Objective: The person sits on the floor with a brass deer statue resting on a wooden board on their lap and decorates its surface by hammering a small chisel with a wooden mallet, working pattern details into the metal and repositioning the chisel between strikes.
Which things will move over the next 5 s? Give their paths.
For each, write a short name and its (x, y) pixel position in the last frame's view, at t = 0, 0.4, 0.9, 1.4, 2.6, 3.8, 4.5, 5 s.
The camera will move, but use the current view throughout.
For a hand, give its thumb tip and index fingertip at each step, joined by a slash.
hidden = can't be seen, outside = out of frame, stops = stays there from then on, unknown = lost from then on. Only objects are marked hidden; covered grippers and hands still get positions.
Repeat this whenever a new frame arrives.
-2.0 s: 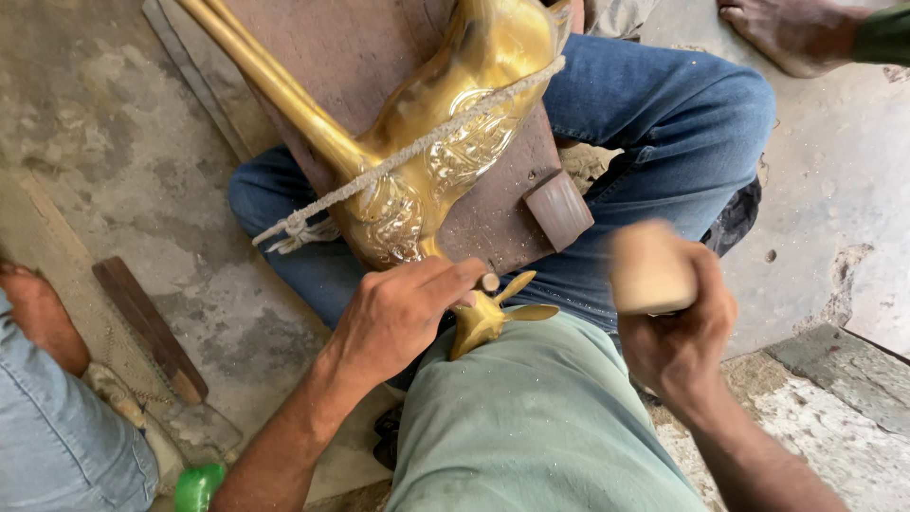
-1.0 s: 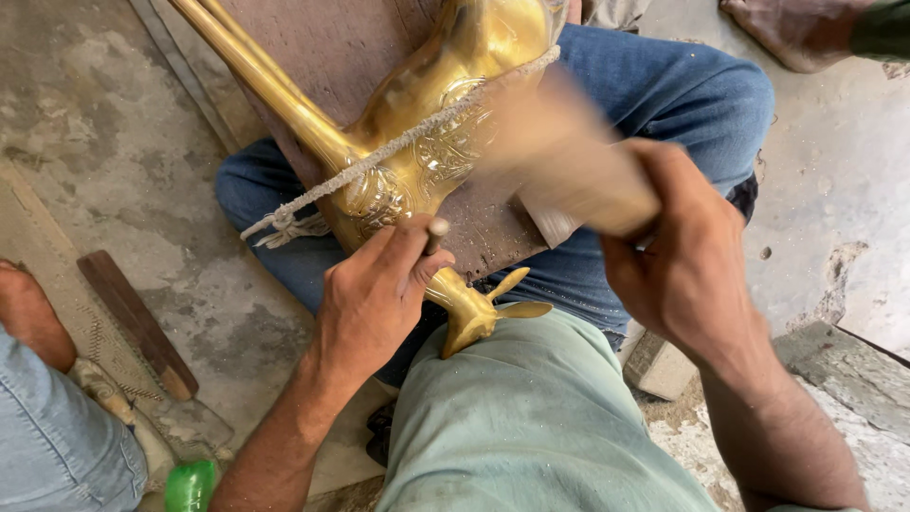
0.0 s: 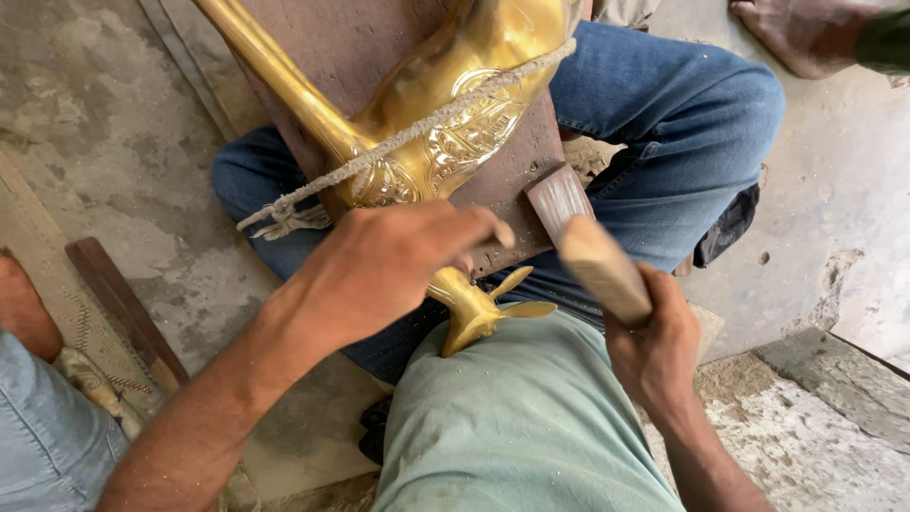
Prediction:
wooden mallet: (614, 282) (670, 220) (676, 144) (656, 220) (509, 253) (646, 213) (596, 228) (511, 237)
small chisel: (491, 236) (480, 241) (463, 248) (485, 245) hidden (430, 253) hidden hidden
left hand: (472, 257)/(488, 229) (498, 313)/(531, 278) (485, 294)/(479, 241) (459, 268)/(474, 228) (402, 286)/(390, 271) (438, 266)/(426, 221) (427, 273)/(424, 237) (417, 285)/(403, 275)
right hand: (612, 305)/(633, 267) (698, 206)/(693, 173) (643, 233)/(662, 167) (655, 244)/(684, 208) (495, 235)/(459, 196) (671, 228)/(668, 174) (631, 227)/(589, 182) (561, 225)/(495, 175)

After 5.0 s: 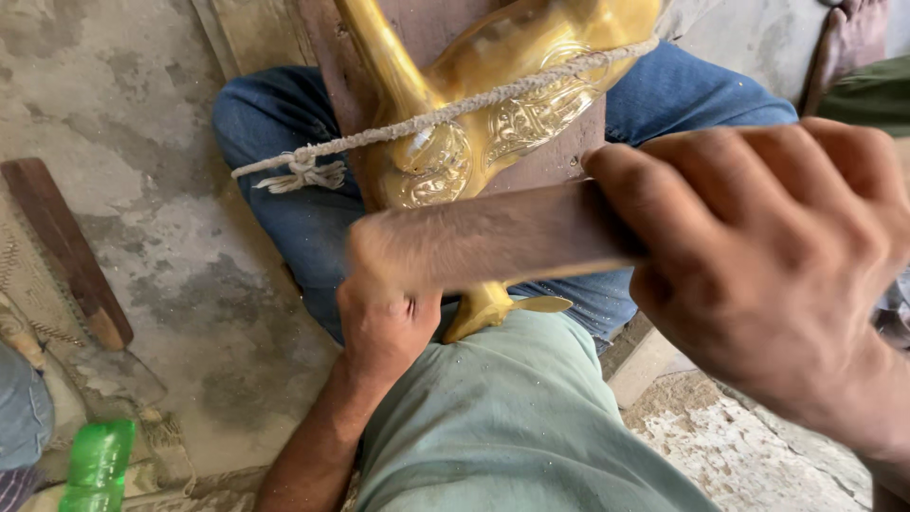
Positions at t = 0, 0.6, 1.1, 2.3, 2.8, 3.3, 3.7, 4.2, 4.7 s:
wooden mallet: (611, 225) (615, 236) (582, 246) (570, 393) (680, 146) (679, 136) (580, 164) (698, 277) (556, 376)
small chisel: hidden hidden hidden (311, 317) (436, 261) (475, 243) (437, 255) (428, 283) (419, 312)
left hand: (445, 264)/(432, 252) (446, 266)/(433, 252) (446, 278)/(434, 258) (341, 314)/(320, 305) (470, 274)/(447, 250) (477, 264)/(471, 233) (462, 273)/(452, 261) (463, 293)/(449, 278) (463, 275)/(440, 288)
right hand: (659, 221)/(623, 156) (641, 226)/(611, 169) (642, 236)/(613, 174) (606, 397)/(549, 367) (686, 201)/(699, 127) (701, 171)/(658, 112) (662, 161)/(613, 130) (538, 265)/(520, 246) (549, 290)/(533, 257)

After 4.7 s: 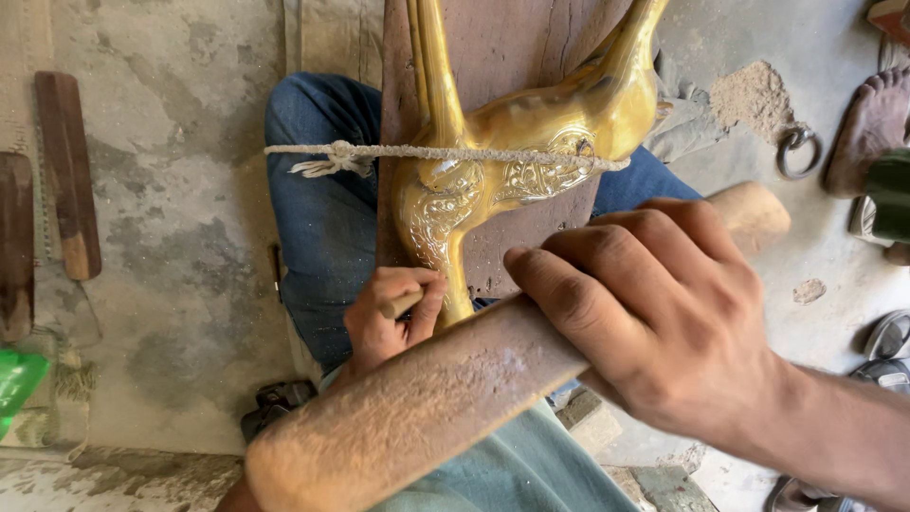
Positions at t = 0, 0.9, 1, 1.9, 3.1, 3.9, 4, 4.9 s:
wooden mallet: (519, 348) (651, 260) (634, 302) (638, 275) (672, 281) (538, 296) (706, 286) (598, 369)
small chisel: (404, 303) (510, 248) (520, 260) (461, 258) hidden hidden hidden (539, 318)
left hand: (450, 284)/(429, 287) (488, 268)/(504, 249) (492, 260)/(518, 246) (471, 277)/(468, 246) (422, 312)/(422, 292) (439, 301)/(434, 284) (439, 296)/(437, 280) (512, 303)/(535, 305)
right hand: (529, 284)/(527, 248) (664, 294)/(675, 248) (648, 315)/(655, 276) (657, 295)/(670, 249) (577, 273)/(577, 226) (606, 267)/(607, 227) (622, 269)/(627, 231) (585, 381)/(607, 355)

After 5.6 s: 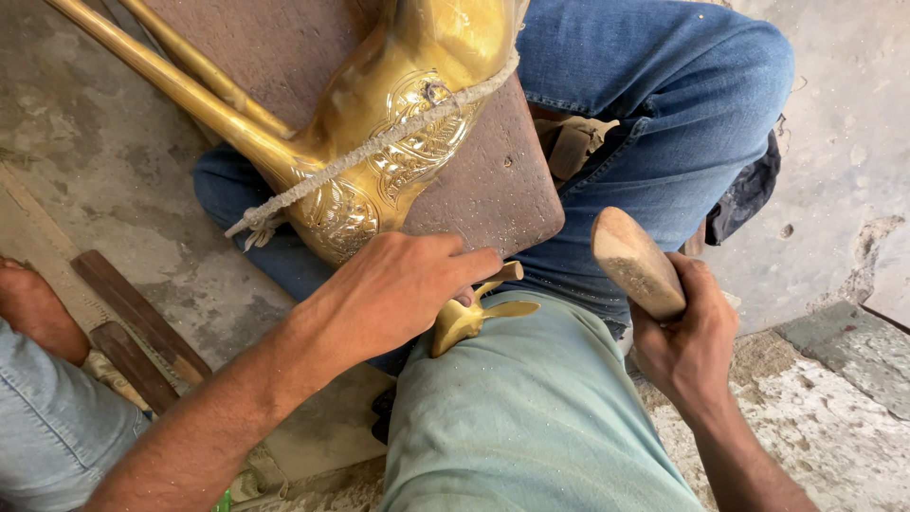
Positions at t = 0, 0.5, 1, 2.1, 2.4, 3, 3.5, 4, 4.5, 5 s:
wooden mallet: (643, 270) (617, 306) (609, 249) (555, 263) (494, 331) (701, 173) (617, 138) (305, 149) (330, 206) (291, 222)
small chisel: (498, 274) (502, 287) (419, 267) hidden hidden (230, 320) (274, 300) (286, 269) (289, 275) hidden
left hand: (469, 289)/(489, 267) (471, 289)/(495, 275) (422, 282)/(419, 259) (397, 305)/(372, 281) (415, 317)/(396, 300) (252, 306)/(238, 305) (301, 296)/(274, 277) (317, 280)/(284, 274) (308, 275)/(278, 268) (307, 281)/(286, 274)
right hand: (636, 289)/(660, 259) (615, 314)/(638, 278) (626, 270)/(632, 227) (549, 238)/(501, 213) (505, 285)/(485, 222) (646, 236)/(687, 208) (602, 239)/(631, 176) (401, 170)/(316, 120) (407, 195)/(284, 138) (368, 183)/(193, 140)

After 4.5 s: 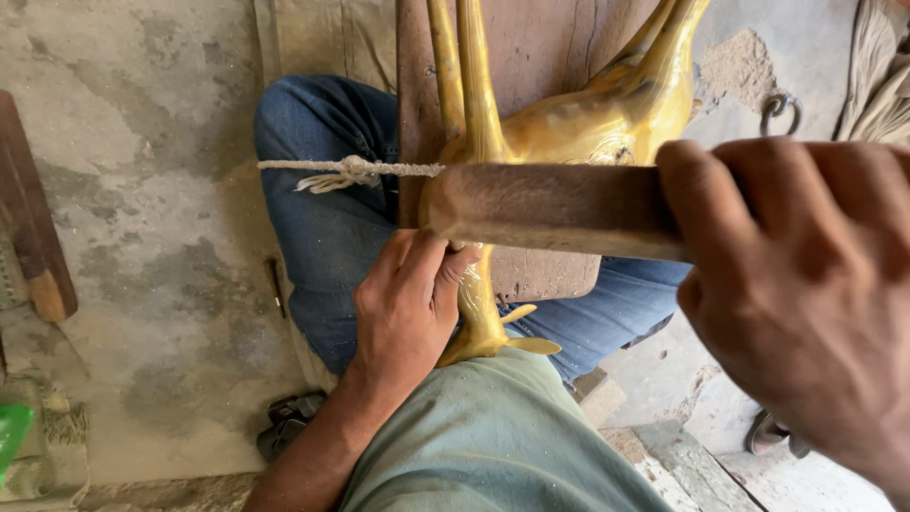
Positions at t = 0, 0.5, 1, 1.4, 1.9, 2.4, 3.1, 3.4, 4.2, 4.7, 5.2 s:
wooden mallet: (640, 210) (604, 207) (558, 192) (516, 209) (523, 221) (502, 238) (475, 245) (441, 216) (481, 200) (459, 205) (465, 197)
left hand: (475, 249)/(452, 231) (439, 253)/(422, 238) (442, 255)/(421, 249) (448, 266)/(429, 246) (447, 273)/(434, 253) (452, 277)/(436, 251) (458, 291)/(445, 263) (442, 286)/(427, 266) (433, 281)/(429, 264) (440, 286)/(429, 267) (435, 278)/(424, 260)
right hand: (723, 231)/(694, 155) (718, 212)/(667, 126) (612, 193)/(526, 111) (594, 198)/(541, 139) (607, 223)/(508, 120) (576, 217)/(508, 137) (535, 210)/(478, 120) (505, 192)/(450, 128) (497, 182)/(476, 156) (467, 173)/(462, 146) (470, 170)/(455, 136)

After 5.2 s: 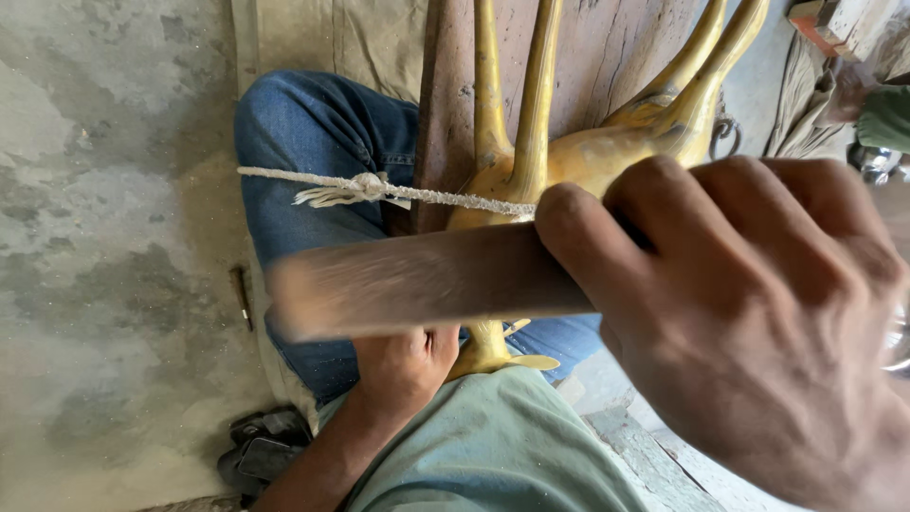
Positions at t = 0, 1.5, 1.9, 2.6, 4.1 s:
wooden mallet: (576, 267) (722, 220) (801, 212) (904, 223) (717, 231)
small chisel: hidden (470, 253) (502, 248) (502, 260) (503, 250)
left hand: (458, 307)/(446, 288) (503, 273)/(482, 245) (517, 273)/(508, 237) stops
right hand: (575, 237)/(573, 206) (742, 322)/(814, 233) (782, 293)/(848, 217) (758, 285)/(801, 214) (782, 252)/(780, 199)

